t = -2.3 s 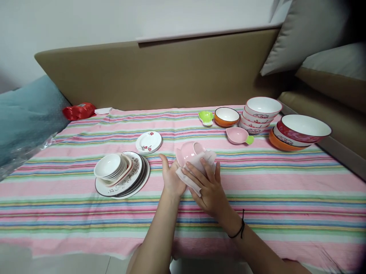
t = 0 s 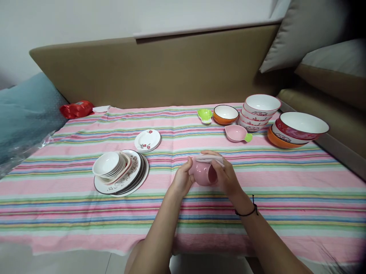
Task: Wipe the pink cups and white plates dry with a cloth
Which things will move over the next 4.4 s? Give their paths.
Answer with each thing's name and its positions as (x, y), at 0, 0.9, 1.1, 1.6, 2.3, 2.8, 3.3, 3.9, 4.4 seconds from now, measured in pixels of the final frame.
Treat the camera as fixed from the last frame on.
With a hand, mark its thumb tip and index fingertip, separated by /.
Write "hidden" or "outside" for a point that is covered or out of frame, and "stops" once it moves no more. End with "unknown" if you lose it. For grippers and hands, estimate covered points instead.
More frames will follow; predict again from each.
small pink cup: (203, 171) (198, 168) (203, 168) (202, 169) (216, 160) (208, 167) (207, 260) hidden (220, 169)
white wiping cloth: (209, 159) (203, 164) (216, 155) (207, 159) (222, 152) (224, 155) (221, 260) hidden (210, 152)
left hand: (191, 155)/(203, 158) (190, 153)/(200, 157) (192, 155)/(202, 158) (195, 156)/(205, 157) (217, 170)/(218, 156) (213, 183)/(213, 172) outside/(219, 254) unknown
right hand: (212, 161)/(202, 156) (202, 173)/(193, 166) (215, 157)/(205, 153) (211, 161)/(203, 151) (225, 152)/(212, 149) (220, 164)/(212, 144) (225, 263)/(203, 229) unknown

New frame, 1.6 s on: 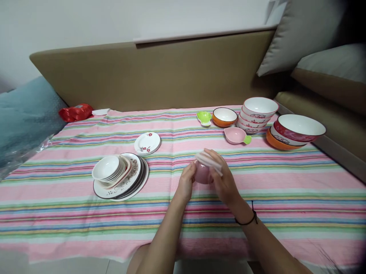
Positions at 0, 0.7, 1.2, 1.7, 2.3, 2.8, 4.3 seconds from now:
small pink cup: (202, 172) (217, 162) (209, 170) (210, 265) hidden (221, 172) (197, 168)
white wiping cloth: (208, 161) (223, 155) (225, 158) (225, 265) hidden (211, 155) (206, 161)
left hand: (195, 159)/(205, 160) (218, 173)/(219, 158) (215, 186)/(214, 175) outside/(222, 259) unknown
right hand: (212, 164)/(204, 153) (225, 154)/(212, 152) (220, 167)/(213, 147) (229, 269)/(207, 234) unknown

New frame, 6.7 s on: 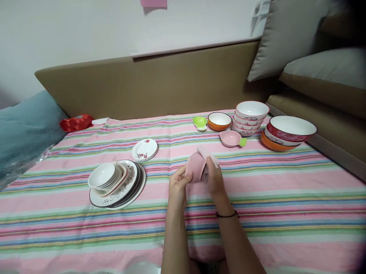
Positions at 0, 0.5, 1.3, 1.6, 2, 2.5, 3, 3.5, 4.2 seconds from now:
small pink cup: (195, 167) (198, 165) (196, 168) (198, 167) (194, 171) (184, 166) (189, 166) (188, 164) (181, 161)
white wiping cloth: (209, 160) (208, 159) (204, 159) (204, 177) (198, 161) (188, 168) (194, 164) (191, 167) (190, 166)
left hand: (195, 170)/(197, 162) (199, 173)/(201, 164) (196, 170)/(201, 165) (198, 172)/(204, 169) (182, 164)/(197, 163) (164, 165)/(181, 154) (170, 163)/(187, 154) (166, 164)/(187, 155) (173, 165)/(179, 154)
right hand: (206, 157)/(198, 152) (209, 155)/(199, 152) (204, 160)/(195, 154) (208, 157)/(198, 161) (200, 161)/(193, 154) (191, 179)/(181, 182) (198, 169)/(189, 159) (192, 172)/(183, 165) (192, 172)/(182, 162)

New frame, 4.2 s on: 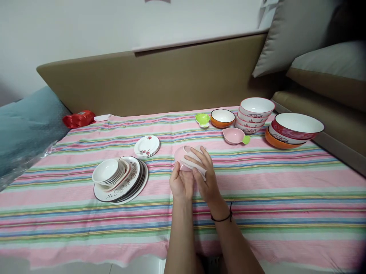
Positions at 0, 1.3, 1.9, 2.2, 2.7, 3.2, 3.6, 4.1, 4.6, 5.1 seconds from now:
small pink cup: (184, 158) (187, 157) (199, 161) (200, 159) (203, 162) (199, 162) (201, 161) (199, 162) (201, 162) (201, 157)
white wiping cloth: (193, 163) (203, 161) (212, 156) (209, 169) (212, 156) (207, 157) (213, 156) (201, 158) (205, 155) (207, 171)
left hand: (176, 161)/(182, 151) (180, 162)/(177, 150) (205, 165)/(204, 159) (204, 169)/(201, 160) (208, 170)/(206, 163) (204, 167)/(204, 160) (205, 167)/(203, 160) (202, 171)/(204, 162) (206, 165)/(205, 156) (202, 164)/(200, 155)
right hand: (196, 168)/(186, 158) (207, 158)/(200, 147) (214, 158)/(210, 146) (219, 154)/(205, 151) (219, 155)/(207, 149) (208, 160)/(201, 149) (214, 157)/(206, 146) (202, 164)/(192, 157) (207, 160)/(200, 147) (212, 155)/(203, 152)

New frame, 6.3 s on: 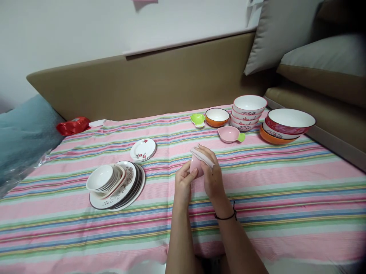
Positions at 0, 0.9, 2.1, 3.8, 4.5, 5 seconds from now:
small pink cup: (196, 165) (182, 157) (194, 161) (217, 168) hidden hidden
white wiping cloth: (202, 157) (189, 162) (204, 155) (204, 178) hidden hidden
left hand: (197, 167)/(200, 160) (175, 161)/(183, 153) (190, 163)/(192, 156) unknown
right hand: (204, 162)/(195, 149) (191, 182)/(180, 180) (204, 158)/(197, 146) (222, 160)/(222, 166) unknown

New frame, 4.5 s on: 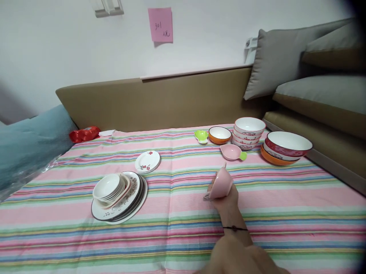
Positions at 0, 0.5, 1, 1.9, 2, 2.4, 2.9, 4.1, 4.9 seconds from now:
small pink cup: hidden hidden (219, 181) (194, 181) (193, 178) (193, 181) (197, 179) (199, 180) (198, 186)
white wiping cloth: hidden hidden hidden (199, 172) (207, 173) (199, 173) (209, 172) (208, 171) (200, 174)

